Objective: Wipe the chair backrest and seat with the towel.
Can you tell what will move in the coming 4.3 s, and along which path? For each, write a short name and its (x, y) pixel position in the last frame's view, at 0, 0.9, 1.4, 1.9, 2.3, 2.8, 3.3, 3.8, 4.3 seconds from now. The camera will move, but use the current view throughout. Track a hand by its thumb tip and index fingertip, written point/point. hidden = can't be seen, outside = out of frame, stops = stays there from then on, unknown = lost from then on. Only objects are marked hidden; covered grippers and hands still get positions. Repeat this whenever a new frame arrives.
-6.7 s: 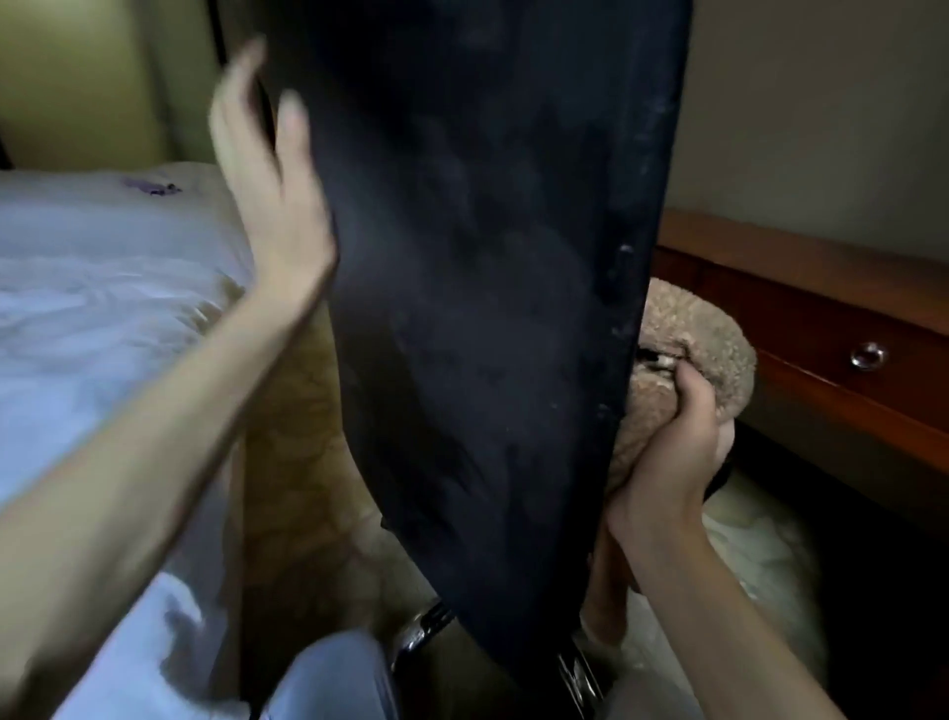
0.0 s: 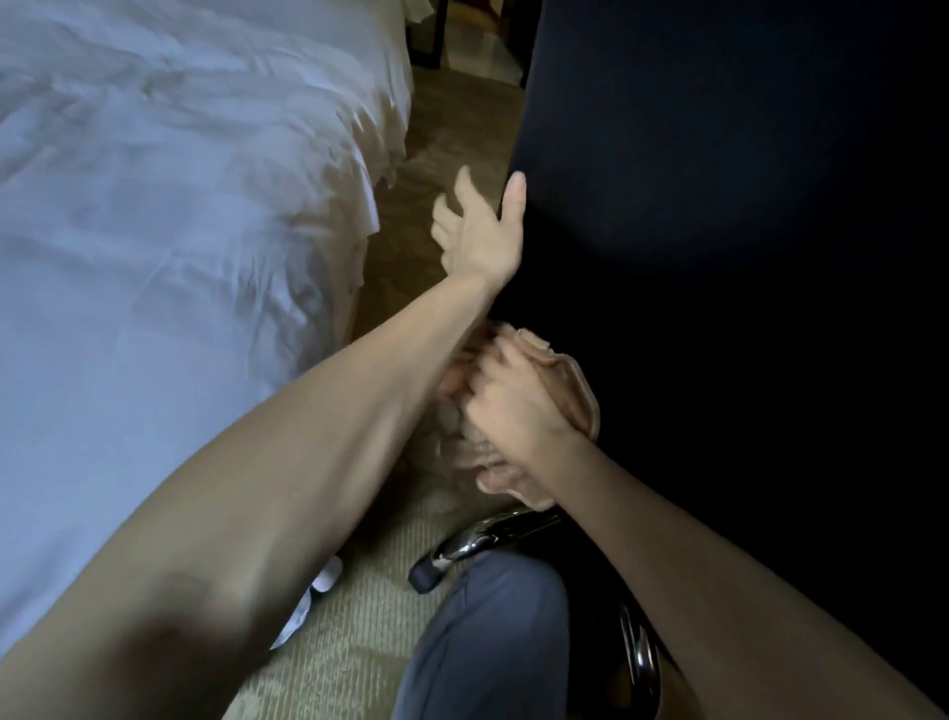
brown towel: (526, 408) hidden hidden (604, 543) hidden hidden hidden hidden hidden
black swivel office chair: (712, 312) (754, 346) (715, 339) (664, 330) (664, 330) (664, 330) (664, 330) (642, 308) (674, 314)
left hand: (520, 178)/(487, 181) (643, 184)/(590, 216) unknown

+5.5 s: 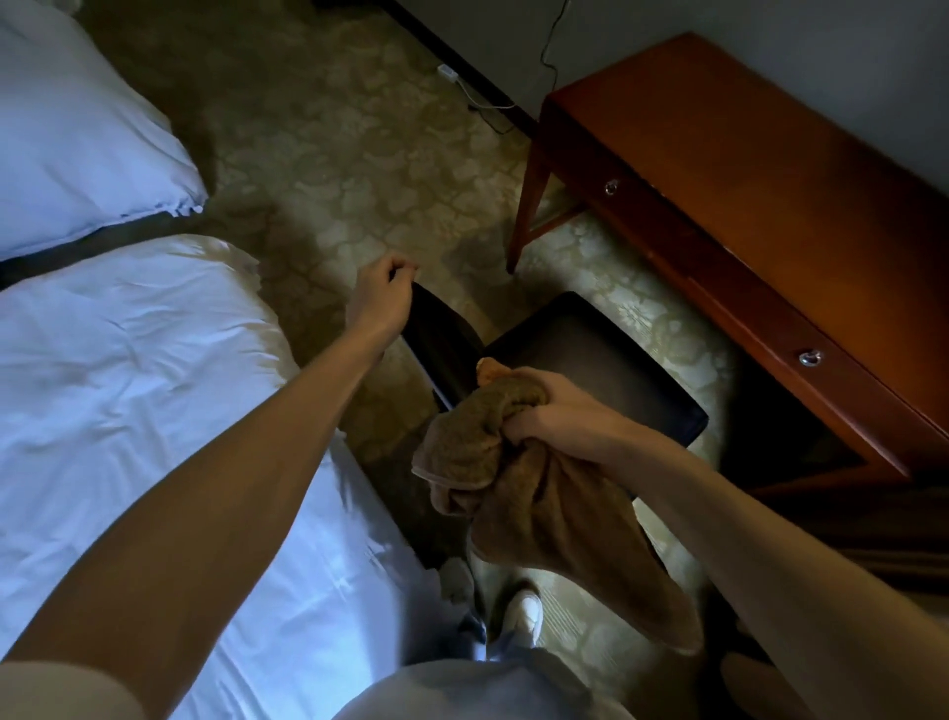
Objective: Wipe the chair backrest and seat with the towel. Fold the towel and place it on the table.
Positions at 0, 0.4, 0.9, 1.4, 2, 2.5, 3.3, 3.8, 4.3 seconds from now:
brown towel: (534, 490) (547, 476) (546, 464) (474, 291) (418, 170) (334, 86) outside outside outside
black swivel office chair: (541, 364) (601, 389) (632, 412) (544, 411) stops
left hand: (406, 264)/(421, 269) (392, 332)/(402, 345) (423, 367)/(432, 371) (430, 277)/(435, 289) (358, 144)/(357, 169) (331, 40)/(336, 34) outside outside outside
right hand: (506, 436)/(489, 406) (487, 419)/(486, 423) (510, 393)/(506, 393) (485, 251)/(481, 249) (429, 139)/(426, 155) (347, 27)/(371, 28) outside outside outside

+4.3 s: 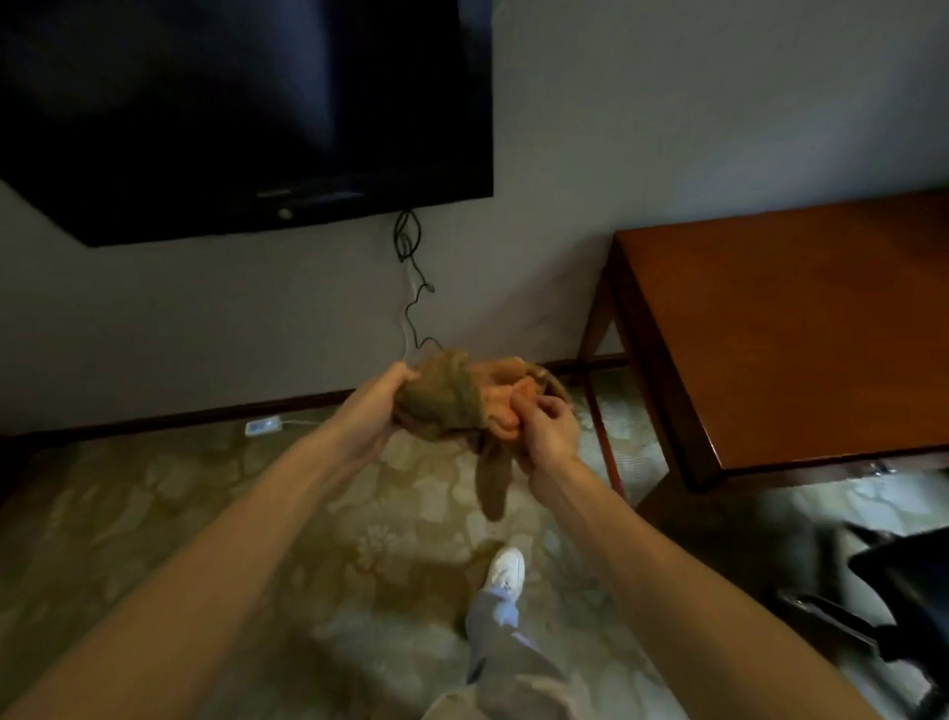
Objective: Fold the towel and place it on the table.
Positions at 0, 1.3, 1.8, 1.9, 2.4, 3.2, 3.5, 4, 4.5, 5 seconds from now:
brown towel: (474, 408) (489, 303) (548, 278) (561, 282) (663, 255) (870, 176) (942, 146) (776, 270) (853, 207) outside
left hand: (415, 368)/(434, 394) (504, 172)/(509, 207) (574, 177)/(573, 198) (579, 161)/(575, 186) (626, 124)/(627, 137) (861, 20)/(848, 31) (923, 9)/(906, 19) (700, 213)/(696, 204) (838, 103)/(836, 94) outside
right hand: (511, 396)/(517, 400) (561, 312)/(552, 321) (581, 273)/(575, 294) (620, 280)/(618, 293) (846, 209)/(844, 210) outside outside (834, 341)/(835, 346) outside outside

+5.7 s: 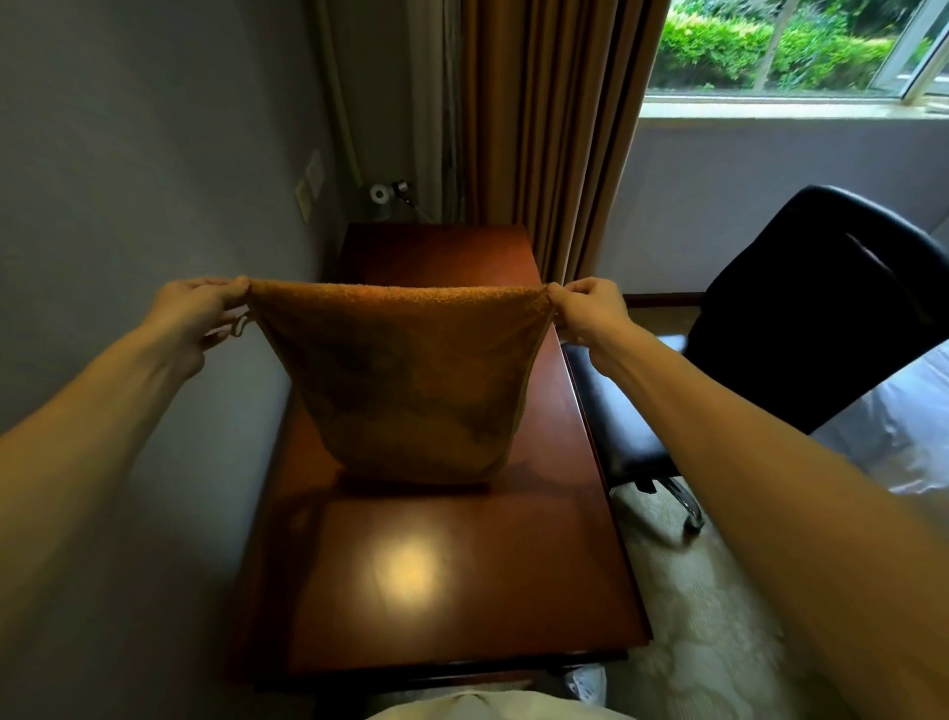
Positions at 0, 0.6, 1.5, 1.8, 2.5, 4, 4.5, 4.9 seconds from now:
brown towel: (408, 379) (416, 332) (423, 459) (431, 509) (436, 530) (444, 503) (443, 510) (437, 471)
left hand: (248, 276)/(247, 284) (266, 234)/(268, 237) (290, 522)/(286, 528) (316, 586)/(307, 605) (327, 557)/(312, 577) (363, 401)/(357, 409) (382, 422)/(374, 416) (361, 392)/(357, 388)
right hand: (550, 284)/(550, 301) (529, 240)/(520, 240) (543, 458)/(537, 461) (556, 552)/(553, 568) (565, 537)/(567, 542) (527, 409)/(531, 405) (506, 415)/(509, 408) (503, 375)/(507, 373)

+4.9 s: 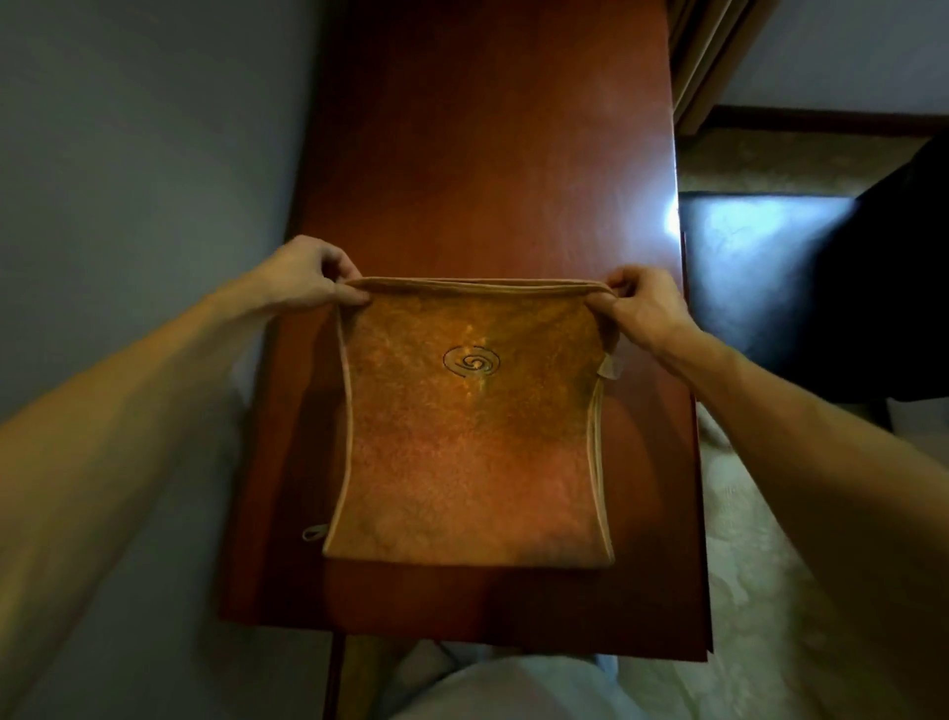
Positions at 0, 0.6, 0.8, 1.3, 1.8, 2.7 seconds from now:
brown towel: (472, 420) (468, 475) (471, 477) (474, 477) (475, 471) (362, 551)
left hand: (365, 300)/(359, 293) (328, 445)/(323, 438) (332, 505)/(336, 504) (354, 560)/(357, 539) (362, 496)/(347, 512) (217, 576)/(199, 583)
right hand: (589, 291)/(596, 288) (597, 436)/(601, 426) (602, 498)/(595, 500) (592, 547)/(584, 537) (581, 506)/(594, 502) (453, 618)/(476, 601)

